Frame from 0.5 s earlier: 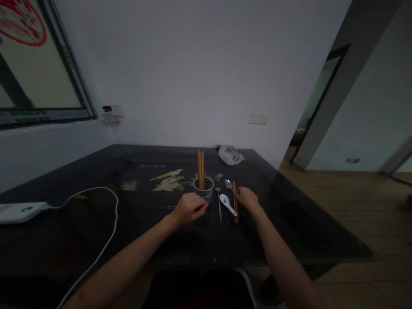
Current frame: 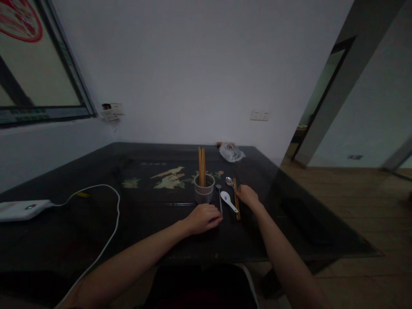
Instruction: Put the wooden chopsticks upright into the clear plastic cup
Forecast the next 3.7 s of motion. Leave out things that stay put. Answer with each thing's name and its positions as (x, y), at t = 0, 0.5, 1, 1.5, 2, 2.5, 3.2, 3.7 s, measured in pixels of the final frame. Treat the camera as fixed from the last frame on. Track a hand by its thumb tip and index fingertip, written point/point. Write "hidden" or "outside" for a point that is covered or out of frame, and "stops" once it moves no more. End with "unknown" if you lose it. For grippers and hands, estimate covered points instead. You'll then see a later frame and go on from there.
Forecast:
pair of wooden chopsticks: (237, 199) (237, 199) (237, 199) (237, 199) (237, 199) (237, 199) (243, 195) (242, 182)
right hand: (236, 191)/(238, 193) (233, 191)/(235, 194) (230, 192)/(232, 195) (229, 193)/(232, 195) (235, 187)/(239, 190) (234, 190)/(239, 189) (239, 187)/(240, 185) (240, 175)/(242, 170)

